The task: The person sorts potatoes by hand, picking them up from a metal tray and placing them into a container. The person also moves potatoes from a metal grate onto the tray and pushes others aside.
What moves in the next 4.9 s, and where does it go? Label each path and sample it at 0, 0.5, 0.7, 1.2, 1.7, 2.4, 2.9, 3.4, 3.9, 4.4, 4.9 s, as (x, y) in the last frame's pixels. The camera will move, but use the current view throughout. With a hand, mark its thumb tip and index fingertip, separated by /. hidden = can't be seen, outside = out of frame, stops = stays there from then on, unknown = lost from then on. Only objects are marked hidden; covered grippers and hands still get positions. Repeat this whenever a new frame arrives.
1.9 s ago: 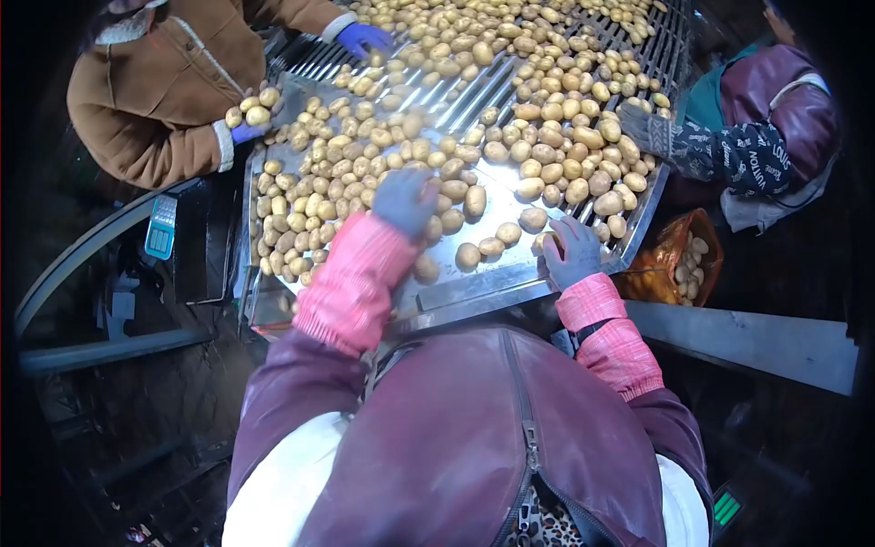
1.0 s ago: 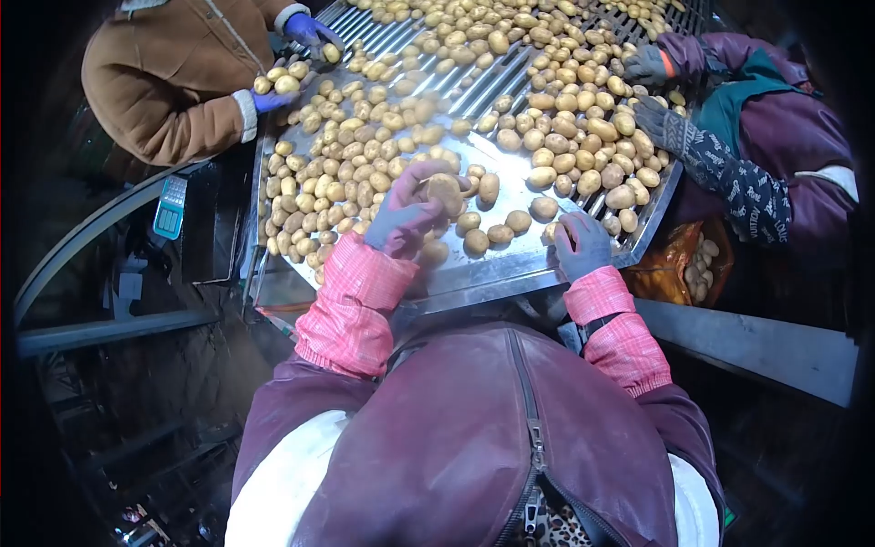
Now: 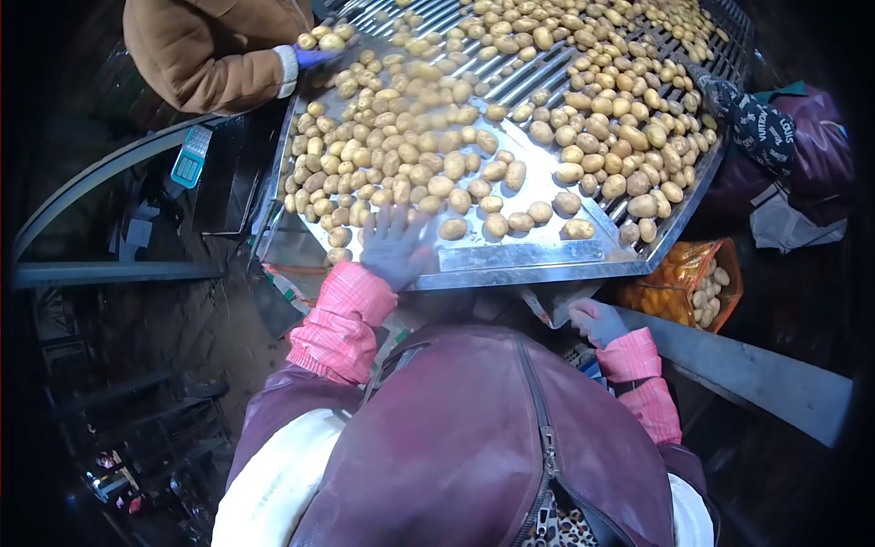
handful of potatoes: hidden hidden hidden (438, 219) (433, 237) (416, 229) (408, 235) (427, 228) (429, 224) (453, 208) (437, 217)
left hand: (427, 251)/(421, 215) (406, 208)/(406, 199) (431, 188)/(442, 183) (445, 187)/(462, 193) (440, 206)/(454, 197) (402, 185)/(442, 197) (383, 196)/(422, 199) (423, 181)/(459, 186) (420, 177)/(461, 189) (433, 162)/(488, 170) (413, 177)/(471, 181)
right hand: (571, 316)/(568, 311) (490, 169)/(499, 163) (472, 189)/(482, 164) (537, 191)/(552, 164) (563, 160)/(567, 145) (492, 191)/(491, 168) (493, 153)/(496, 140) (596, 148)/(608, 136) (580, 179)/(580, 161) (522, 160)/(523, 137) (577, 172)/(581, 144)

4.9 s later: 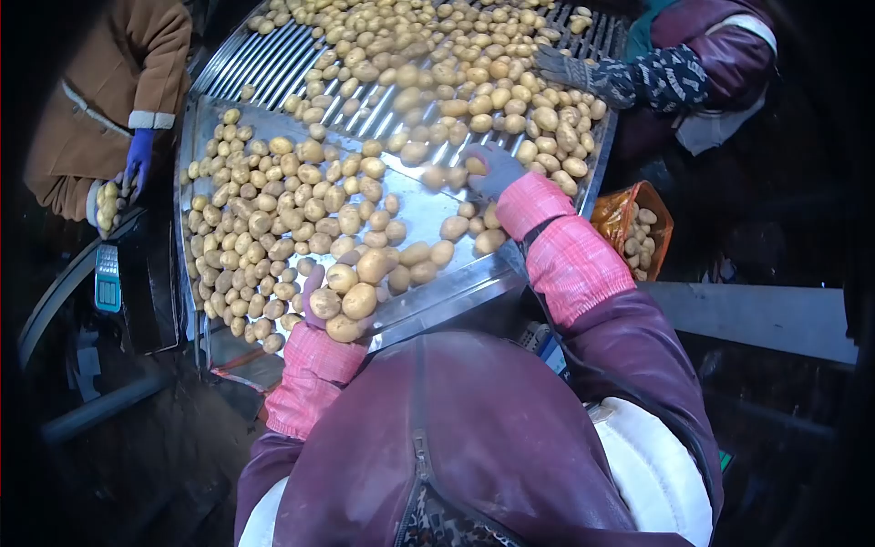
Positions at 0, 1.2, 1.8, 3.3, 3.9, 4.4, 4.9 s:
handful of potatoes: (349, 293) (348, 297) (354, 294) (603, 398) (644, 423) hidden hidden
small handful of potatoes: hidden (458, 194) (571, 199) (641, 453) (609, 450) (637, 458) (632, 445)
left hand: (311, 264)/(368, 246) (323, 262)/(372, 257) (327, 257)/(374, 261) (623, 367)/(624, 389) (656, 394)/(645, 405) (599, 380)/(594, 399) (587, 363)/(582, 379)
right hand: (472, 186)/(468, 155) (456, 211)/(465, 182) (573, 186)/(568, 166) (658, 461)/(645, 445) (620, 441)/(619, 437) (651, 458)/(650, 444) (647, 441)/(640, 433)

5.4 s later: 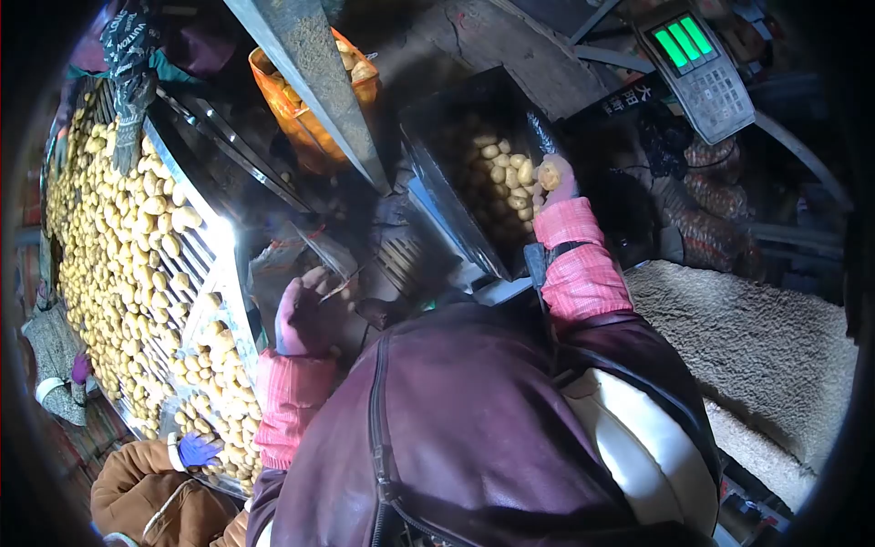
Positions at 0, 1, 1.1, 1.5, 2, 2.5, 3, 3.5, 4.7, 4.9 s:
long yellow potato: hidden hidden hidden (471, 144) (495, 143) (516, 168) hidden hidden hidden hidden
left hand: (291, 280)/(321, 271) (249, 285)/(216, 270) (250, 287)/(216, 271) (250, 289)/(218, 273) (248, 288)/(216, 272) (248, 289)/(214, 275) (248, 293)/(213, 278) (247, 295)/(214, 278) (252, 296)/(214, 275) (249, 302)/(212, 283)
right hand: (551, 153)/(538, 160) (470, 127)/(476, 124) (473, 134)/(482, 130) (466, 144)/(468, 138) (499, 136)/(481, 147) (506, 209)/(502, 185) (489, 201)/(491, 197) (491, 146)/(489, 140) (450, 173)/(443, 168) (436, 173)/(432, 166)

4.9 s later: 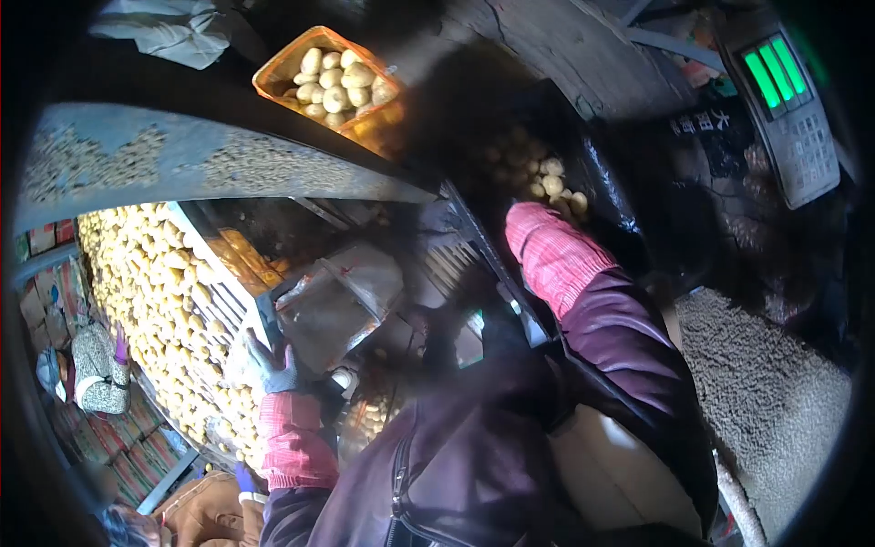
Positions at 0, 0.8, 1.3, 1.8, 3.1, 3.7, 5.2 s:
handful of yellow potatoes: hidden hidden hidden hidden (248, 454) (315, 480) (239, 459)
left hand: (284, 347)/(246, 333) (286, 344)/(246, 329) (276, 371)/(241, 368) (303, 442)/(280, 434) (283, 483)/(277, 469) (299, 482)/(300, 468) (255, 482)/(262, 481)
right hand: (477, 203)/(473, 192) (538, 191)/(515, 199) (321, 298)/(319, 281) (245, 398)/(237, 388) (259, 458)/(236, 448) (288, 439)/(269, 443) (226, 460)/(239, 458)

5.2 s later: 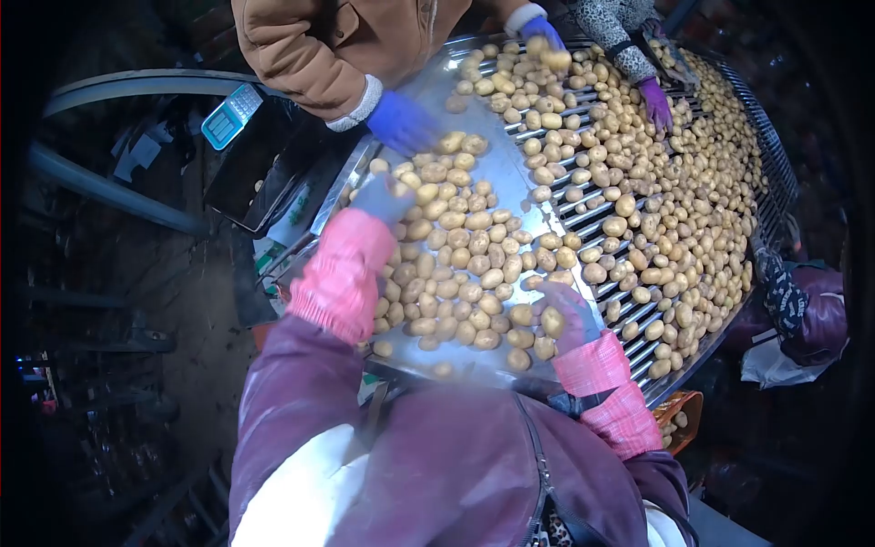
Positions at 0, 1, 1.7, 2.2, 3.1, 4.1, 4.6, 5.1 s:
handful of yellow potatoes: (551, 321) (543, 319) (600, 364) (600, 382) (567, 386) (580, 376) (587, 374) (635, 440)
left hand: (427, 198)/(408, 189) (450, 356)/(442, 307) (440, 328)/(439, 294) (527, 373)/(529, 346) (533, 400)/(546, 365) (468, 294)/(447, 246) (525, 318)/(531, 288) (531, 414)/(561, 389)
right hand: (558, 290)/(535, 290) (552, 301)/(535, 287) (613, 355)/(602, 334) (612, 376)/(603, 355) (588, 369)/(565, 365) (602, 363)/(581, 358) (605, 360)/(590, 356) (659, 442)/(639, 423)

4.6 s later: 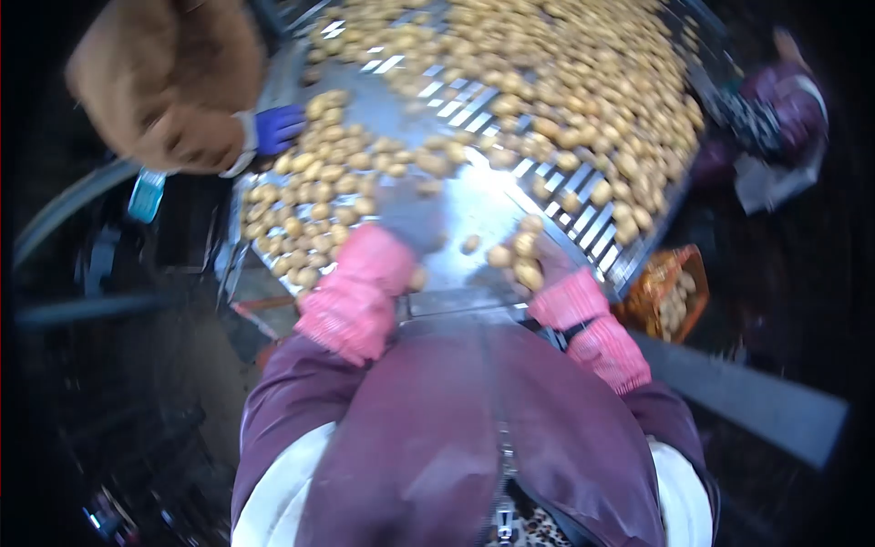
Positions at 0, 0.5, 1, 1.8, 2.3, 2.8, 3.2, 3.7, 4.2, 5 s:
handful of yellow potatoes: (518, 260) (617, 317) (611, 448) hidden hidden hidden hidden hidden hidden hidden
oblong yellow potato: hidden hidden hidden (420, 286) (475, 261) (459, 257) (457, 256) (456, 260) (453, 271) (452, 274)
left hand: (441, 231)/(437, 200) (487, 325)/(506, 288) (472, 323)/(503, 288) (477, 310)/(486, 288) (487, 229)/(494, 240) (472, 222)/(484, 236) (471, 224)/(480, 237) (469, 231)/(479, 241) (466, 250)/(469, 256) (467, 243)/(478, 242)
right hand: (530, 236)/(515, 239) (647, 310)/(615, 296) (623, 451)/(618, 444) (610, 231)/(612, 203) (610, 170)/(617, 149) (599, 173)/(613, 163) (598, 163)/(594, 149) (566, 168)/(560, 156) (582, 195)/(583, 174) (583, 279)/(576, 269)

